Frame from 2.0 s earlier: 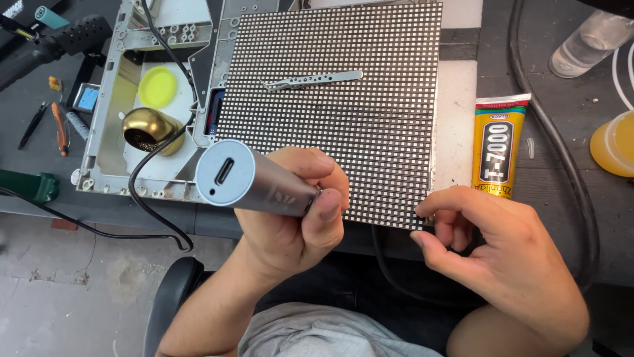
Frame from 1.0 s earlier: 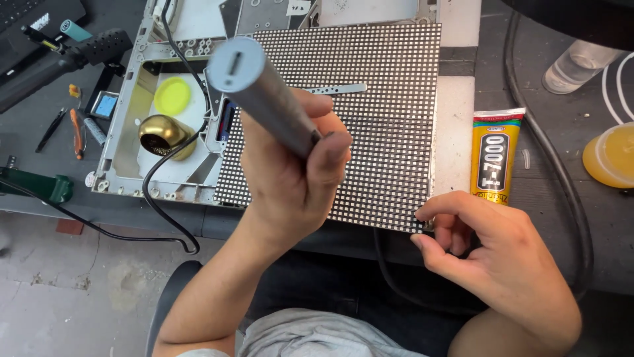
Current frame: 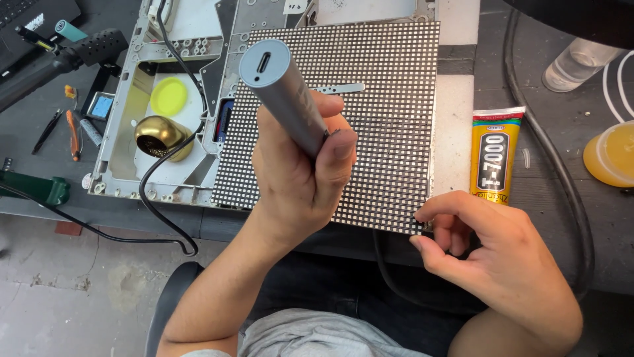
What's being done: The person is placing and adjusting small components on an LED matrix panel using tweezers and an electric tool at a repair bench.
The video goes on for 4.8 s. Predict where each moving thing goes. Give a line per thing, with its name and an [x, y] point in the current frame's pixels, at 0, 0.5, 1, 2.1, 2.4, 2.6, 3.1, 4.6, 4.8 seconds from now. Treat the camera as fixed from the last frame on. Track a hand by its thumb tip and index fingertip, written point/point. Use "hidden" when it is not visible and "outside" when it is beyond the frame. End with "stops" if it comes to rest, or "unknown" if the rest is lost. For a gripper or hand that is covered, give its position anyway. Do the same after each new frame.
gray electric screwdriver: [295, 109] [299, 111] [299, 117] [307, 120] [178, 200] [162, 214] [196, 214] [297, 203] [299, 194]
left hand: [340, 139]/[329, 106] [343, 137]/[330, 105] [341, 141]/[322, 110] [348, 148]/[328, 119] [238, 193]/[228, 165] [216, 215]/[216, 181] [233, 226]/[244, 193] [346, 219]/[331, 203] [358, 208]/[300, 217]

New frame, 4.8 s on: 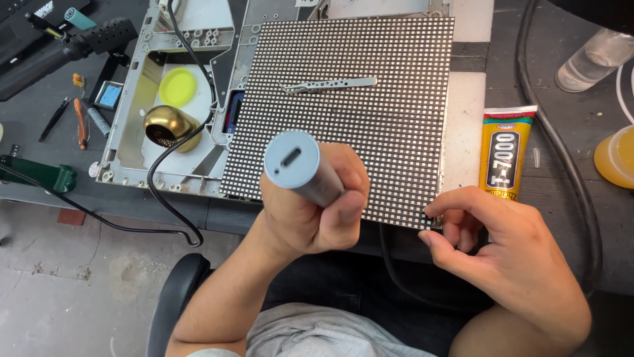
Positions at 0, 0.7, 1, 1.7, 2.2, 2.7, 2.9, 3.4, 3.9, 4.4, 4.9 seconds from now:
gray electric screwdriver: [317, 181] [329, 181] [320, 174] [322, 176] [259, 183] [283, 165] [351, 171] [437, 191] [441, 192] [453, 204] [450, 203]
left hand: [377, 196]/[316, 205] [368, 200]/[357, 196] [362, 188]/[359, 190] [373, 190]/[357, 185] [324, 190]/[312, 166] [337, 190]/[339, 157] [423, 202]/[415, 186] [487, 222]/[453, 215] [493, 218]/[447, 217] [499, 238]/[478, 203] [507, 241]/[465, 221]
right hand: [426, 242]/[431, 224] [425, 242]/[433, 224] [424, 241]/[432, 224] [424, 241]/[432, 223] [430, 244]/[434, 224] [515, 219]/[518, 216] [530, 217]/[518, 207] [440, 242]/[452, 236] [439, 235]/[458, 234] [442, 240]/[479, 240] [438, 239]/[464, 239]

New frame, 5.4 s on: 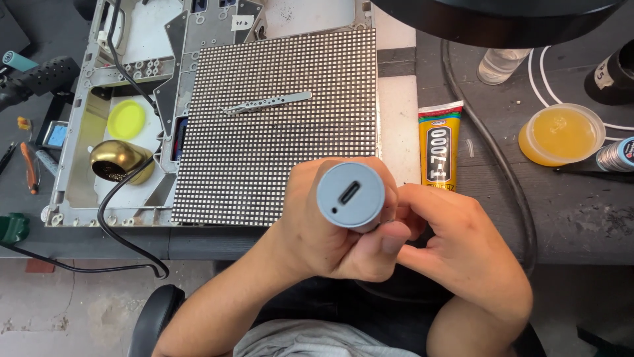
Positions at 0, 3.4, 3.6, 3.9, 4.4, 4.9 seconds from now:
gray electric screwdriver: [358, 203] hidden hidden [608, 229] outside outside
left hand: [402, 229]/[378, 216] outside [607, 193]/outside [433, 152]/[426, 151] [350, 193]/[344, 198] [351, 191]/[344, 195]

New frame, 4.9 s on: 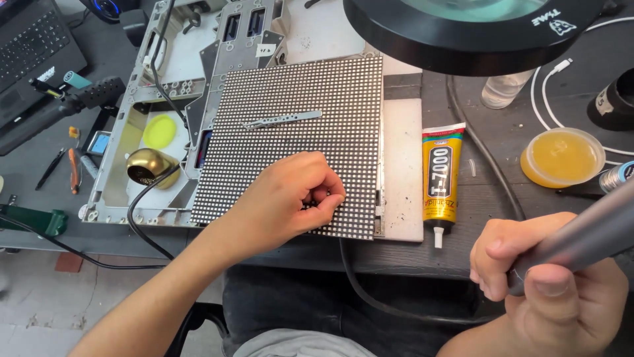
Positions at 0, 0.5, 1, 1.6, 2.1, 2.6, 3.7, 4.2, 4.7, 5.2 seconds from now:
gray electric screwdriver: [584, 241] [574, 239] [568, 236] [561, 233] [547, 238] [540, 235] [545, 236] [548, 236] [545, 233] [543, 233]
left hand: [339, 198]/[332, 201] [336, 202]/[329, 202] [333, 197]/[327, 201] [328, 217]/[323, 221] [331, 226]/[322, 229] [329, 230]/[323, 231] [334, 197]/[320, 197] [333, 196]/[325, 204] stops
right hand: [549, 271]/[501, 247] [544, 266]/[499, 247] [536, 263]/[493, 245] [533, 260]/[490, 243] [527, 260]/[486, 243] [514, 258]/[480, 239] [520, 263]/[481, 242] [522, 261]/[483, 241] [522, 257]/[482, 241] [517, 258]/[482, 239]

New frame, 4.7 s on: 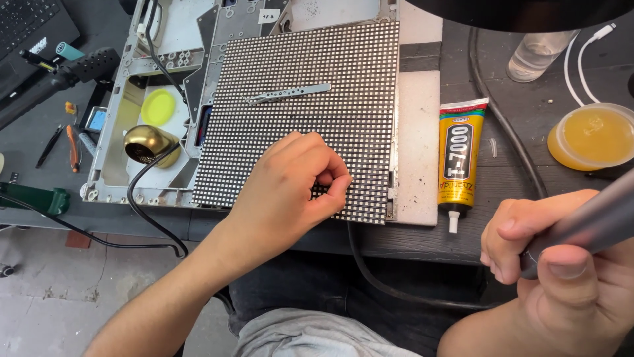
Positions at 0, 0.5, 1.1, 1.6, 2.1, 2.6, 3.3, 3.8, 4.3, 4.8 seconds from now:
gray electric screwdriver: [592, 223] [589, 223] [322, 290] [193, 150] [254, 149] [285, 150] [293, 166] [304, 170] [308, 174] [319, 175]
left hand: [342, 178]/[337, 185] [346, 182]/[338, 188] [350, 348]/[371, 282] [214, 183]/[223, 88] [306, 181]/[298, 134] [328, 177]/[321, 140] [333, 193]/[324, 144] [336, 193]/[332, 147] [347, 197]/[333, 124] [352, 197]/[340, 133]
right hand: [564, 249]/[512, 229] [558, 251]/[512, 227] [370, 320]/[362, 299] [387, 249]/[397, 216] [377, 236]/[387, 200] [382, 233]/[392, 193] [379, 232]/[397, 219] [379, 231]/[396, 221] [383, 232]/[404, 214] [383, 230]/[381, 181]

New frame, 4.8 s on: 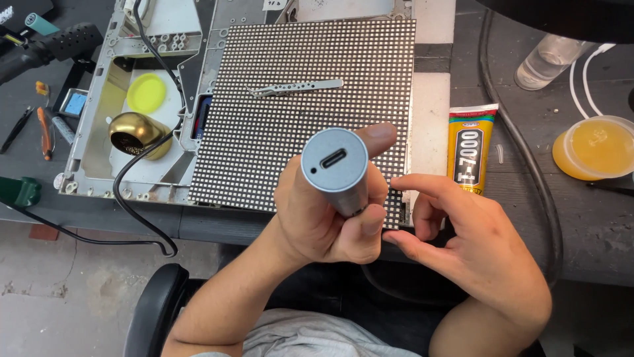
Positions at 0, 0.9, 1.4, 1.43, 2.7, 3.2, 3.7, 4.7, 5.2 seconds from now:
gray electric screwdriver: [344, 183] [280, 161] [303, 161] [304, 161] [283, 141] [290, 160] [311, 187] [300, 202] [253, 159]
left hand: [380, 208]/[367, 139] [335, 195]/[326, 119] [351, 196]/[344, 141] [352, 196]/[343, 143] [337, 178]/[325, 121] [321, 188]/[341, 150] [345, 199]/[348, 172] [348, 218]/[343, 196] [316, 165]/[299, 127]
right hand: [393, 238]/[394, 187] [392, 239]/[390, 190] [390, 240]/[389, 192] [391, 239]/[389, 192] [392, 240]/[389, 192] [385, 261]/[399, 218] [375, 274]/[381, 232] [378, 271]/[381, 239] [377, 258]/[403, 209]

